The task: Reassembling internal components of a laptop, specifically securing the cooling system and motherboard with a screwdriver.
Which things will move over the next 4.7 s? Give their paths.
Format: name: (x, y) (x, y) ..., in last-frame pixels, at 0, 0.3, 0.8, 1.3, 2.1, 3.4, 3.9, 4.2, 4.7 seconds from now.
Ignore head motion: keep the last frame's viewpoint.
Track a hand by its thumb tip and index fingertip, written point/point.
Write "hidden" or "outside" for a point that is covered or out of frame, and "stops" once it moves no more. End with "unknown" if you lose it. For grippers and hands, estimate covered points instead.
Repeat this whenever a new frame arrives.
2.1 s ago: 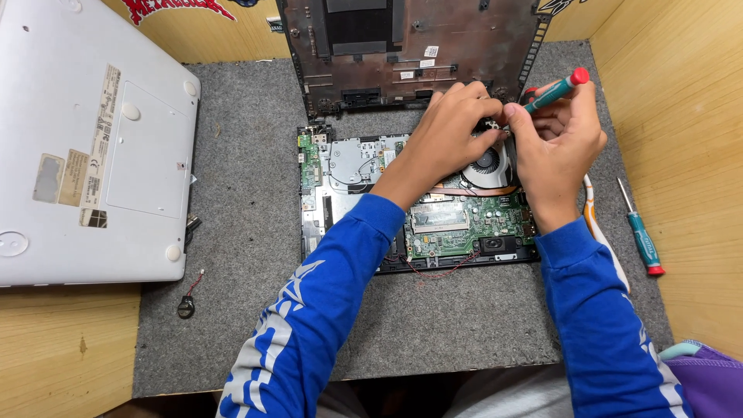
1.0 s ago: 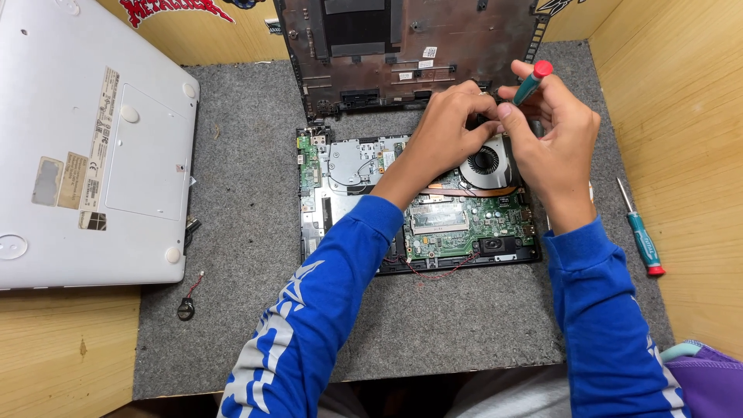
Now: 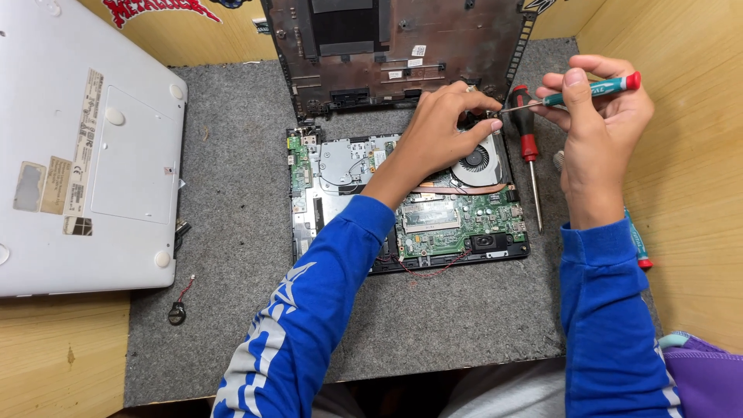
small teal screwdriver with red cap: (565, 98) (561, 102) (566, 125) (571, 130) (580, 140) stops
large red and black screwdriver: (529, 151) (529, 151) (529, 151) (561, 136) (617, 85) (613, 90) (613, 88) (612, 88) (600, 90)
left hand: (499, 123)/(500, 108) (494, 121)/(490, 127) (490, 121)/(490, 121) (487, 118)/(491, 119) (483, 116)/(486, 122) (474, 122)/(487, 123) (484, 129)/(489, 126) (479, 130)/(490, 124) (463, 121)/(486, 126)
right hand: (572, 69)/(577, 64) (573, 73)/(573, 72) (543, 116)/(569, 90) (567, 122)/(565, 108) (605, 87)/(653, 45) (600, 88)/(644, 47) (600, 85)/(644, 50) (601, 86)/(645, 51) (586, 88)/(629, 53)

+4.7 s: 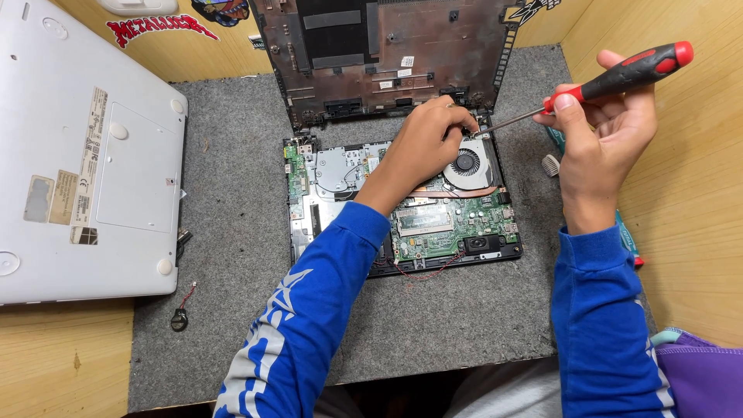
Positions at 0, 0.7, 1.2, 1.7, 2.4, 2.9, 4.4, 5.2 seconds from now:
large red and black screwdriver: (577, 94) (573, 94) (552, 103) (599, 90) (601, 90) (595, 92) (585, 94) (577, 96)
left hand: (452, 127)/(475, 130) (453, 129)/(474, 134) (459, 132)/(473, 135) (475, 131)/(475, 134) (471, 133)/(473, 136) (470, 135)/(474, 137) (463, 129)/(474, 129) (463, 133)/(473, 132)
right hand: (565, 93)/(604, 59) (564, 93)/(602, 59) (539, 104)/(574, 67) (592, 89)/(627, 64) (593, 90)/(630, 63) (587, 90)/(622, 60) (575, 91)/(610, 66) (570, 92)/(603, 68)

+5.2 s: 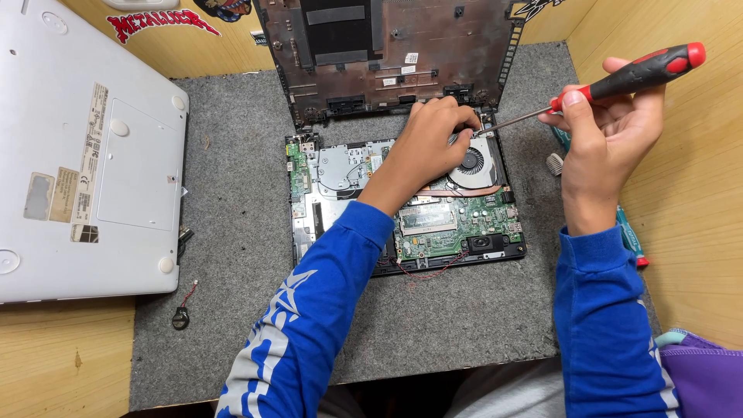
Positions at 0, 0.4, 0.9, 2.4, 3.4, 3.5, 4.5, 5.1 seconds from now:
large red and black screwdriver: (584, 94) (586, 93) (584, 95) (581, 95) (576, 94) (574, 93) (561, 80) (521, 64)
right hand: (576, 90)/(611, 65) (579, 88)/(613, 63) (576, 89)/(612, 64) (573, 90)/(609, 64) (565, 93)/(600, 62) (561, 93)/(595, 61) (543, 79)/(563, 59) (494, 60)/(516, 53)

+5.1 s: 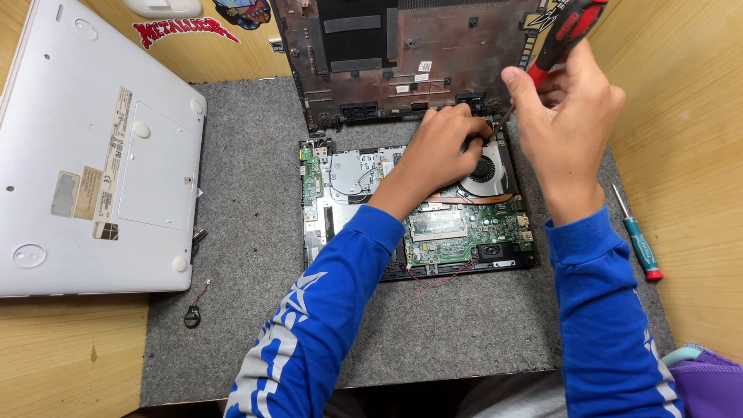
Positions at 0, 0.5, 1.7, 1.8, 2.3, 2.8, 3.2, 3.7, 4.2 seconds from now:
large red and black screwdriver: (537, 73) (526, 76) (533, 75) (536, 80) (547, 84) (532, 86) (538, 92) (529, 90) (541, 88)
left hand: (475, 141)/(490, 138) (475, 141)/(486, 141) (499, 132)/(492, 141) (498, 134)/(493, 139) (499, 131)/(502, 132) (508, 135)/(500, 132) (507, 131)/(499, 128) (510, 132)/(503, 123) (511, 137)/(503, 129)
right hand: (510, 68)/(533, 62) (500, 73)/(521, 77) (508, 86)/(536, 71) (509, 90)/(542, 71) (516, 90)/(541, 62) (508, 94)/(529, 82) (504, 97)/(525, 72) (496, 97)/(530, 99) (509, 90)/(556, 85)

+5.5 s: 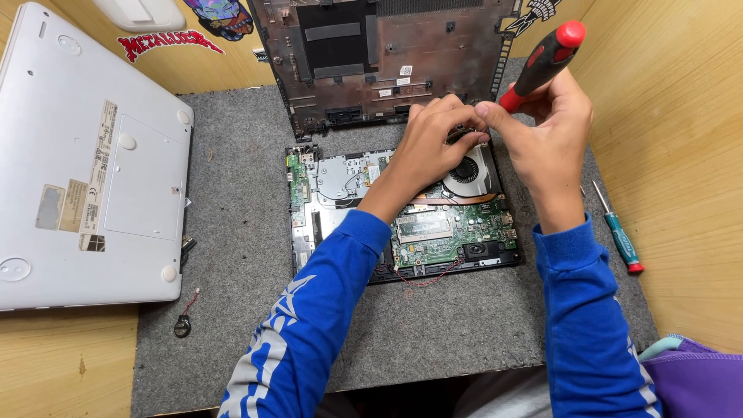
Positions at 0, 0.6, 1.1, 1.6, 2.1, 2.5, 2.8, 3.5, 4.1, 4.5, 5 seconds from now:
large red and black screwdriver: (514, 98) (517, 98) (508, 96) (508, 98) (513, 94) (516, 94) (534, 100) (520, 88) (512, 81) (503, 85) (510, 91)
left hand: (488, 135)/(482, 134) (489, 135)/(480, 133) (488, 134)/(486, 124) (493, 137)/(488, 128) (498, 138)/(496, 119) (485, 127)/(493, 136) (497, 127)/(491, 135) (497, 126)/(499, 125) (494, 119)/(492, 117) (488, 121)/(500, 121) (491, 124)/(479, 133)
right hand: (476, 104)/(514, 95) (481, 101)/(520, 80) (475, 101)/(515, 101) (477, 104)/(503, 95) (485, 100)/(502, 85) (505, 100)/(506, 66) (494, 92)/(529, 99) (493, 88)/(528, 80) (477, 78)/(502, 71) (497, 91)/(505, 45) (505, 95)/(513, 50)

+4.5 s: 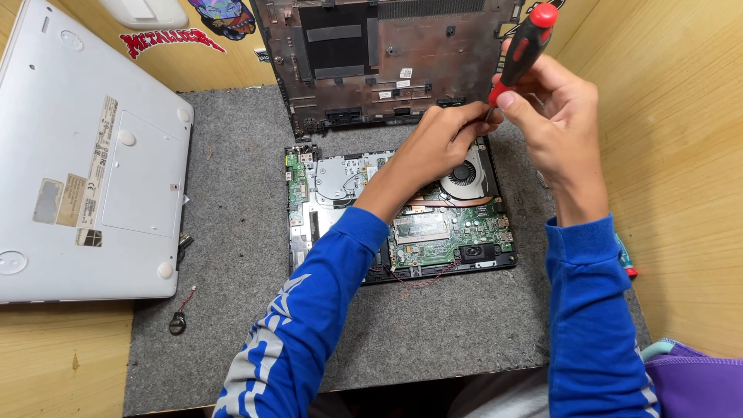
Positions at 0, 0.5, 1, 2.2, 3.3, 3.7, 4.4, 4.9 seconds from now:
large red and black screwdriver: (502, 88) (508, 95) (505, 83) (521, 90) (486, 81) (515, 88) (520, 90) (513, 82)
left hand: (486, 124)/(498, 125) (489, 127)/(477, 135) (486, 118)/(480, 131) (510, 114)/(511, 87) (492, 93)/(474, 91) (518, 101)/(489, 72) (466, 116)/(468, 118) (533, 84)/outside
right hand: (496, 94)/(504, 49) (503, 99)/(511, 54) (495, 94)/(502, 57) (487, 79)/(530, 88) (485, 122)/(511, 60) (490, 110)/(496, 84) (492, 113)/(498, 79) (496, 124)/(484, 94)

